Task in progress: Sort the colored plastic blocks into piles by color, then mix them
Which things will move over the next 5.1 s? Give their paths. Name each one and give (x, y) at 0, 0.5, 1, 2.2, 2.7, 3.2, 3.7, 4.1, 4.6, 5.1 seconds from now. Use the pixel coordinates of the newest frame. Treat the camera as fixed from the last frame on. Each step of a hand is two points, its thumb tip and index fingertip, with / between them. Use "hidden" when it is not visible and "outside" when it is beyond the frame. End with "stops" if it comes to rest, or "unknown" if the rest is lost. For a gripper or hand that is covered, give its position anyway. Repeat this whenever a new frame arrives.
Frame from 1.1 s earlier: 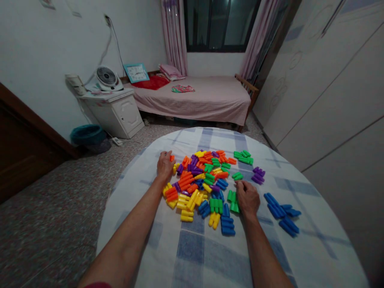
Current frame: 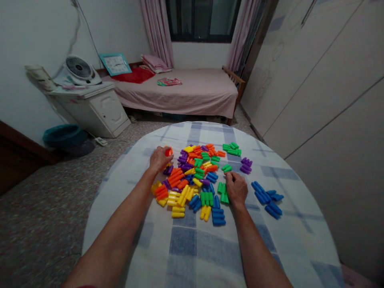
orange plastic block: (169, 152) (158, 150) (158, 151) (172, 143) (176, 144) (180, 145) stops
long yellow plastic block: (190, 149) (190, 149) (190, 149) (190, 149) (193, 147) (169, 148) (152, 160) stops
left hand: (172, 155)/(169, 149) (158, 156)/(159, 147) (162, 167)/(168, 161) (172, 149)/(170, 141) (191, 152)/(190, 148) (169, 153)/(167, 146) (172, 160)/(174, 154) (185, 160)/(186, 153) (190, 157)/(191, 148) (192, 158)/(197, 154)

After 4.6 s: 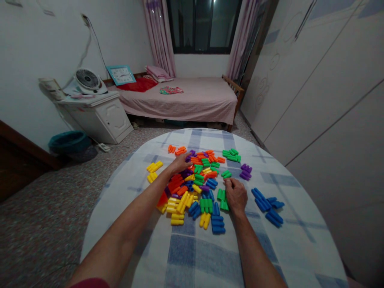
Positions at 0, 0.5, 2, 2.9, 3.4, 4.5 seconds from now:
small orange plastic block: hidden hidden (192, 166) (174, 160) stops
left hand: (190, 163)/(191, 154) (192, 164)/(197, 160) (192, 168)/(190, 167) (174, 158)/(173, 153) (176, 180)/(177, 174) (171, 194)/(174, 187)

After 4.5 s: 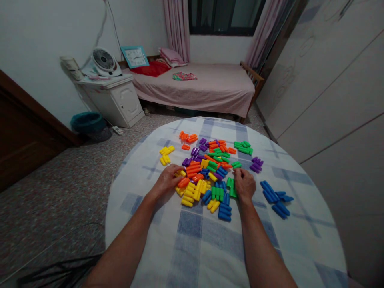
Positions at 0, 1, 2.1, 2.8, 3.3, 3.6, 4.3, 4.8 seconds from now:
yellow plastic block: (182, 173) (155, 163) (164, 161) (159, 165) stops
yellow plastic block: (212, 177) (212, 177) (212, 177) (217, 176) (159, 153) (161, 154) (152, 155) (152, 155)
left hand: (182, 177)/(185, 172) (191, 159)/(191, 157) (164, 149)/(165, 146) (214, 176)/(215, 174) (157, 153)/(158, 151) (156, 154)/(157, 150) (176, 156)/(178, 154) (187, 158)/(190, 157)

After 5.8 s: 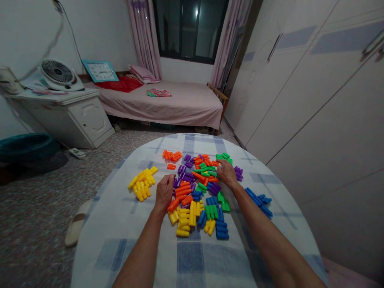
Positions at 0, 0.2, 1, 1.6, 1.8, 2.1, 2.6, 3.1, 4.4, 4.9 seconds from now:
green plastic block: (211, 173) (211, 173) (210, 172) (224, 162) (222, 163) (224, 166) (223, 165) hidden (223, 160) (223, 160)
right hand: (219, 167)/(215, 161) (217, 166)/(213, 160) (208, 172)/(209, 166) (223, 163)/(221, 160) (224, 159)/(222, 155) (231, 163)/(231, 161) (228, 169)/(225, 168) (214, 160)/(210, 158) (218, 174)/(213, 167) (213, 191)/(214, 182)

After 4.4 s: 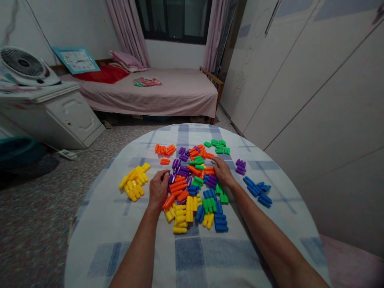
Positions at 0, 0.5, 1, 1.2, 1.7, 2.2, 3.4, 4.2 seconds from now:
purple plastic block: (211, 181) (211, 179) (221, 171) (227, 167) (234, 170) stops
purple plastic block: (189, 181) (189, 181) (189, 181) (189, 181) (189, 181) (187, 180) (247, 172) (247, 172)
right hand: (215, 165)/(210, 158) (210, 184)/(211, 174) (221, 169)/(218, 166) (229, 164)/(227, 162) (189, 183)/(186, 181) (186, 184)/(185, 180) (200, 167)/(195, 162) (201, 169)/(197, 165)

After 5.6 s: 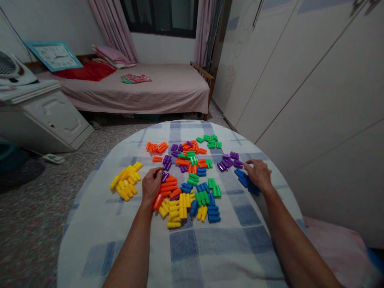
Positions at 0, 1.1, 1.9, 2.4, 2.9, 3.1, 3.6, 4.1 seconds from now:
blue plastic block: (214, 214) (214, 214) (215, 210) (217, 210) (245, 174) stops
green plastic block: (215, 188) (215, 188) (215, 188) (215, 188) (215, 188) (215, 188) (215, 188) (212, 178)
right hand: (244, 163)/(244, 163) (223, 164)/(222, 154) (210, 214)/(213, 199) (213, 212)/(212, 202) (241, 174)/(242, 167) (240, 175)/(238, 168) (221, 179)/(220, 170) (209, 181)/(211, 173)

